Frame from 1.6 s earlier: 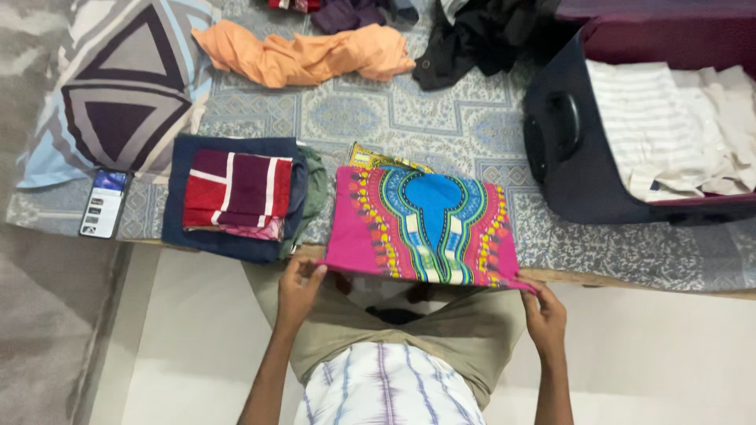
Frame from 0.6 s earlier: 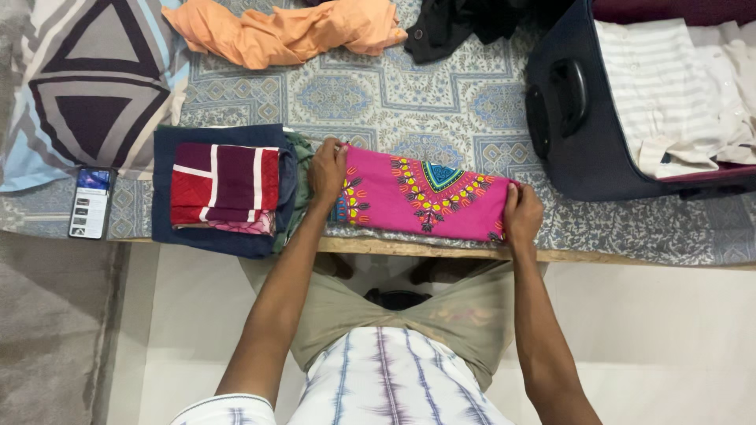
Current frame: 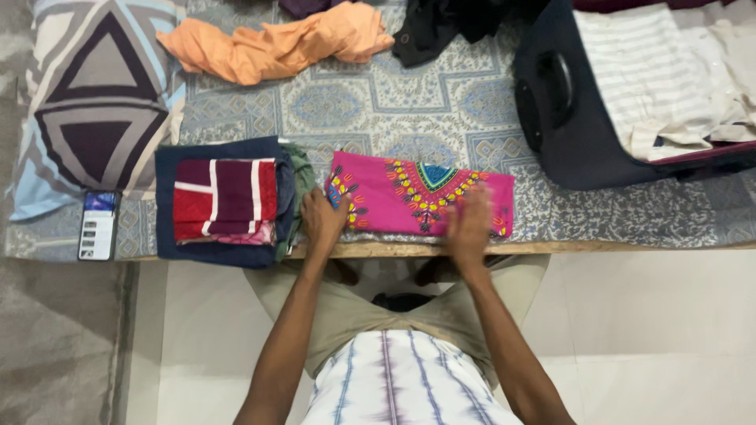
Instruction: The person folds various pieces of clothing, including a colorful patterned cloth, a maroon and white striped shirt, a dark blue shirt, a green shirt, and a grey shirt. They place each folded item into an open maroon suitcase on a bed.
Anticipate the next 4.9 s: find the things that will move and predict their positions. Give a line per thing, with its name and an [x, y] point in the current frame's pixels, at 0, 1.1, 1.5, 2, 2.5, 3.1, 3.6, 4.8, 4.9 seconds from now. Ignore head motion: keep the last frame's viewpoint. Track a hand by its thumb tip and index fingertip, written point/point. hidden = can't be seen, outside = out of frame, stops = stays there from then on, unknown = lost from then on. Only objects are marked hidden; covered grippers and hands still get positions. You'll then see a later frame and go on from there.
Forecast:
pink colorful patterned cloth: [421, 197] [462, 207] [465, 208] [463, 210] [462, 209] [461, 211] [458, 221] [481, 205] [502, 189]
left hand: [347, 198]/[320, 190] [510, 226]/[507, 194] [455, 248]/[452, 208] [440, 245]/[451, 206] [428, 240]/[443, 209] [408, 236]/[436, 217] [420, 206]/[412, 212] [438, 188]/[428, 191] [460, 168]/[451, 169]
right hand: [451, 209]/[475, 187] [503, 194]/[495, 200] [522, 206]/[537, 196] [479, 256]/[480, 215] [493, 249]/[485, 218] [494, 247]/[487, 221] [496, 215]/[505, 218] [528, 192]/[522, 197] [550, 184]/[547, 190]

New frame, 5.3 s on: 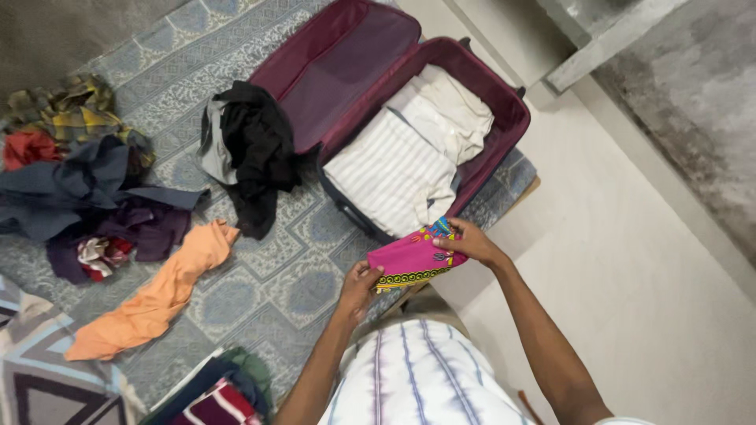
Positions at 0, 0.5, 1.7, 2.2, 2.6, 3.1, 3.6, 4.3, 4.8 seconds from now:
pink colorful patterned cloth: [413, 257] [476, 146] [466, 148] [471, 143] [463, 143] [453, 154] [451, 166] [467, 145] [467, 145]
left hand: [380, 268]/[376, 263] [452, 167]/[445, 168] [444, 173]/[438, 167] [441, 171]/[441, 169] [436, 176]/[441, 168] [459, 183]/[449, 179] [461, 193]/[456, 193] [471, 163]/[468, 158] [352, 238]/[347, 234]
right hand: [435, 243]/[434, 235] [495, 123]/[490, 115] [471, 148]/[456, 129] [464, 158]/[455, 156] [454, 175]/[447, 172] [463, 154]/[458, 148] [464, 172]/[463, 169] [463, 157]/[459, 159] [343, 232]/[341, 232]

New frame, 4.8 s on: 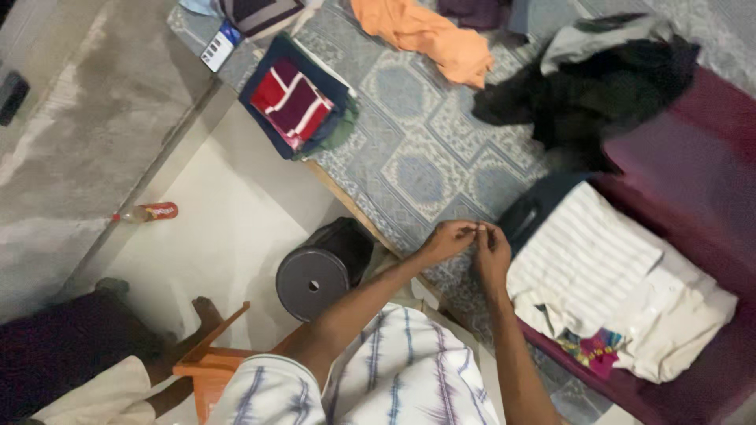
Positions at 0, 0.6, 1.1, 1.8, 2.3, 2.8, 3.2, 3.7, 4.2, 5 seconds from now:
folded maroon, red and white striped cloth: [291, 104] [296, 93] [299, 95] [311, 71] [410, 182] [403, 202] [404, 203] [410, 203] [460, 230] [637, 363]
left hand: [474, 233]/[477, 226] [289, 100]/[276, 106] [295, 96]/[276, 109] [294, 71]/[295, 51] [379, 190]/[394, 177] [382, 202]/[382, 196] [374, 200]/[375, 200] [387, 194]/[382, 192] [426, 212]/[423, 195] [602, 349]/[598, 329]
right hand: [481, 227]/[480, 222] [310, 90]/[320, 67] [309, 88]/[310, 77] [334, 71]/[323, 57] [428, 202]/[423, 187] [423, 217]/[427, 211] [426, 190]/[437, 186] [425, 207]/[444, 205] [476, 249]/[489, 236] [657, 382]/[663, 376]

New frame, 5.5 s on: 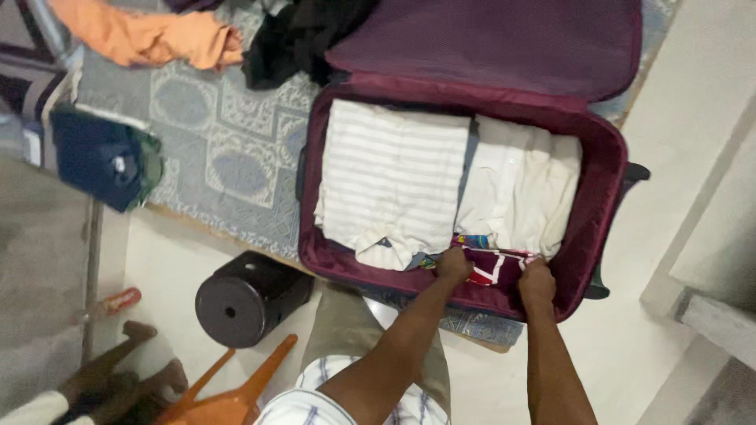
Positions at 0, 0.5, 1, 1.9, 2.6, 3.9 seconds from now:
folded maroon, red and white striped cloth: [494, 267] [476, 269] [460, 277] stops
navy polo shirt bundled with teal shirt: [97, 159] [97, 159] [97, 159] [97, 159] [117, 192] [33, 214]
left hand: [475, 261]/[461, 255] [446, 271]/[438, 258] [350, 289]/[349, 274] [87, 255]/[93, 255] [49, 223]/[39, 223] outside
right hand: [529, 266]/[535, 262] [481, 264]/[515, 246] [327, 330]/[327, 304] [123, 227]/[110, 209] [20, 174]/outside outside

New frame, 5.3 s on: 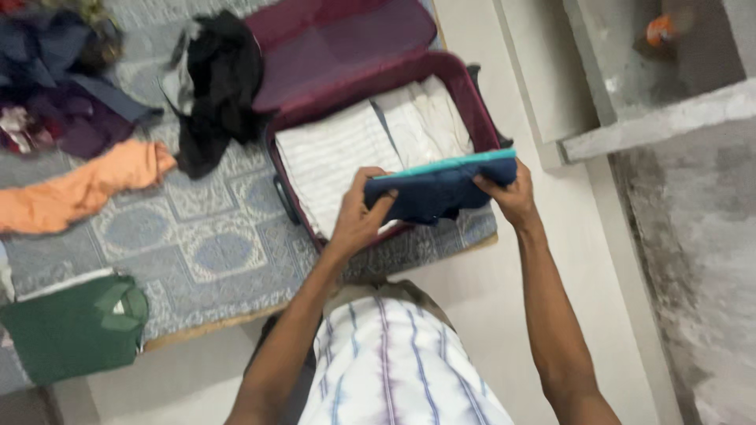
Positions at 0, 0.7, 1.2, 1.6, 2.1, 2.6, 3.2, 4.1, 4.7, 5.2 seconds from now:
navy polo shirt bundled with teal shirt: [439, 189] [468, 122] [440, 134] [430, 137] [430, 141] [427, 130] [423, 145] [436, 136] [448, 120] [448, 120]
left hand: [395, 191]/[386, 179] [442, 111]/[430, 108] [412, 106]/[401, 106] [412, 124]/[388, 122] [424, 155]/[398, 163] [419, 137]/[408, 141] [414, 170]/[402, 170] [445, 150]/[432, 149] [473, 155]/[462, 154] [435, 180]/[427, 171]
right hand: [474, 180]/[483, 164] [495, 95]/[494, 88] [454, 97]/[455, 94] [447, 120]/[458, 110] [451, 131]/[459, 132] [452, 122]/[456, 123] [460, 148]/[468, 139] [466, 151]/[466, 147] [483, 155]/[476, 152] [444, 183]/[435, 174]

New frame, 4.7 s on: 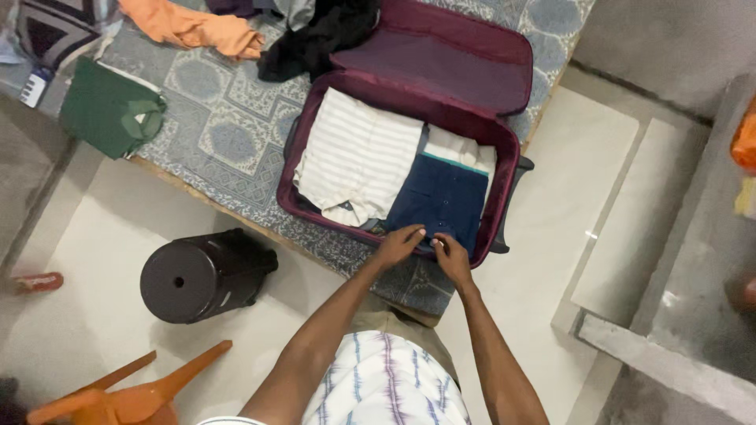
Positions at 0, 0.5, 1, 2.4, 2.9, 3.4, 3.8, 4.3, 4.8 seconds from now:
left hand: [422, 233]/[421, 226] [363, 223]/[370, 213] [275, 185]/[279, 168] [209, 152]/[210, 131] [186, 100]/[190, 80] [138, 38]/[144, 19] outside outside outside
right hand: [435, 241]/[436, 234] [362, 231]/[365, 219] [266, 186]/[270, 170] [201, 154]/[200, 134] [169, 97]/[173, 77] [126, 35]/[123, 6] outside [158, 24]/[160, 4] [167, 37]/[176, 24]

